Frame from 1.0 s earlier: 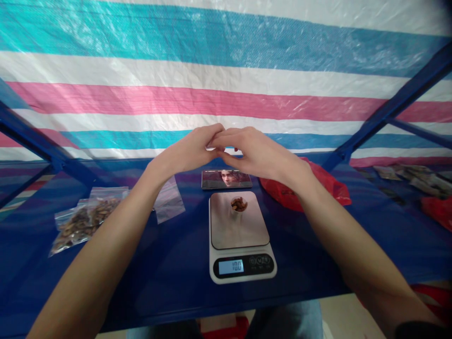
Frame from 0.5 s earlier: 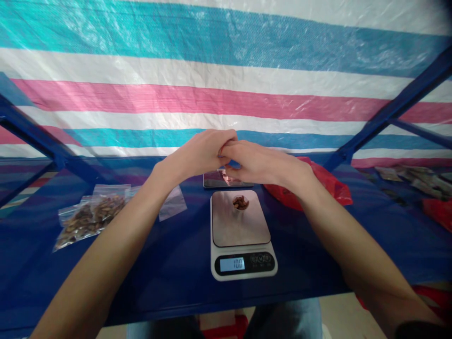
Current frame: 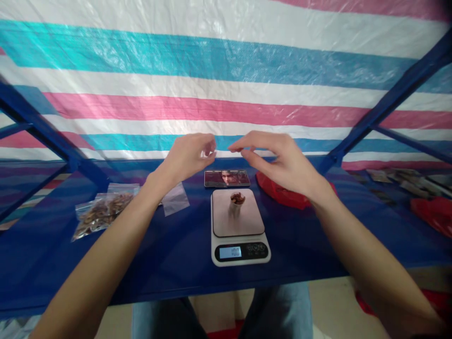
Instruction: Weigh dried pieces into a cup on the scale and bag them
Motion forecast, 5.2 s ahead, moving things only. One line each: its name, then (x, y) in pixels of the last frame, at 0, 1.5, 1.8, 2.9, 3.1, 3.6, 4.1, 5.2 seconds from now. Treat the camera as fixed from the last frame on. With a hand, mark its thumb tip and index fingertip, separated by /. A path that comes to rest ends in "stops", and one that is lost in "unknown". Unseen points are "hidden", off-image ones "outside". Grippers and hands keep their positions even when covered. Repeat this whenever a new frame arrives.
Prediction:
small clear plastic cup: (237, 202) (233, 195) (221, 184) (197, 175) (196, 172) (195, 164) (249, 176) (267, 199)
small clear zip bag: (209, 152) (206, 189) (207, 187) (194, 178) (193, 177) (198, 191) (200, 188) (202, 183)
left hand: (211, 155)/(211, 155) (213, 186)/(210, 184) (209, 186)/(209, 183) (207, 181)/(203, 177) (210, 181)/(207, 175) (211, 181)/(210, 175) (213, 175)/(206, 175) (210, 169)/(208, 176)
right hand: (242, 157)/(229, 156) (232, 202)/(231, 190) (217, 194)/(216, 184) (211, 171)/(200, 174) (206, 170)/(198, 175) (202, 166)/(190, 160) (249, 177)/(252, 184) (259, 198)/(256, 192)

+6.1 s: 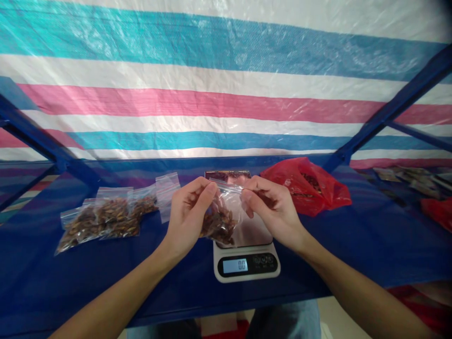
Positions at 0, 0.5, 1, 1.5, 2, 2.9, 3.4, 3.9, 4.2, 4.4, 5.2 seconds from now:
small clear plastic cup: (286, 210) (290, 210) (290, 210) (290, 210) (284, 207) (278, 204) (242, 214) stops
small clear zip bag: (222, 216) (234, 231) (234, 220) (232, 224) (238, 230) (190, 206) (173, 199) (173, 199) (173, 199) (173, 199) hidden
left hand: (217, 184)/(218, 202) (232, 201)/(229, 219) (228, 194)/(229, 206) (234, 200)/(234, 215) (231, 206)/(234, 217) unknown
right hand: (241, 192)/(246, 208) (231, 213)/(242, 228) (233, 204)/(237, 209) (233, 206)/(240, 214) (239, 205)/(243, 212) (277, 209)/(281, 184) (263, 226)/(260, 204) (283, 281)/(269, 257) (285, 280)/(269, 258) (287, 278)/(268, 259) (295, 181)/(284, 180)

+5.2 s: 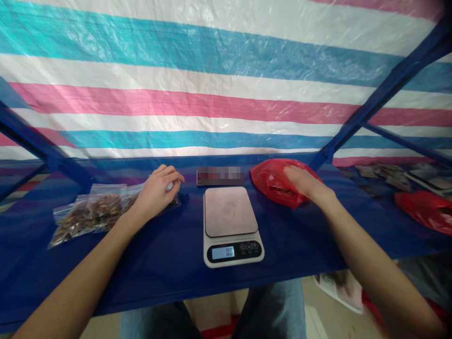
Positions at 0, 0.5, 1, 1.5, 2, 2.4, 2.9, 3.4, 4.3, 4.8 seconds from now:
pinch of brown dried pieces: hidden hidden hidden (298, 164) (264, 183) (231, 201) stops
right hand: (281, 176)/(272, 176) (283, 176)/(271, 171) (280, 172)/(275, 174) (287, 163)/(286, 163) (247, 186)/(242, 188) (231, 203)/(232, 212) (245, 199)/(241, 203) (238, 193)/(235, 193) (318, 193)/(315, 194) (296, 181)/(289, 172)

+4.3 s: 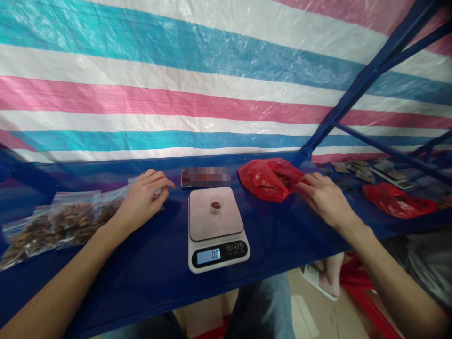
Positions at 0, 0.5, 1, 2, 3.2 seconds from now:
pinch of brown dried pieces: hidden hidden hidden (280, 166) (223, 196)
right hand: (300, 190)/(297, 190) (279, 179)/(274, 171) (276, 174)/(270, 171) (268, 166)/(271, 167) (214, 204)/(213, 205)

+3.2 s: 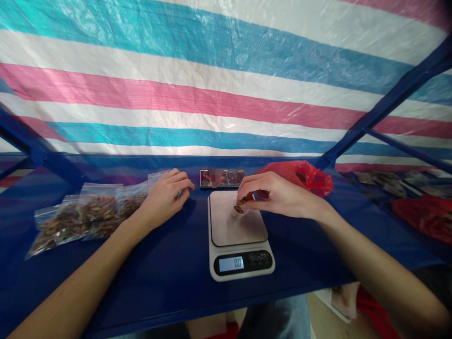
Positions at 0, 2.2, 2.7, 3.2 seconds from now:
pinch of brown dried pieces: (244, 200) (238, 208) stops

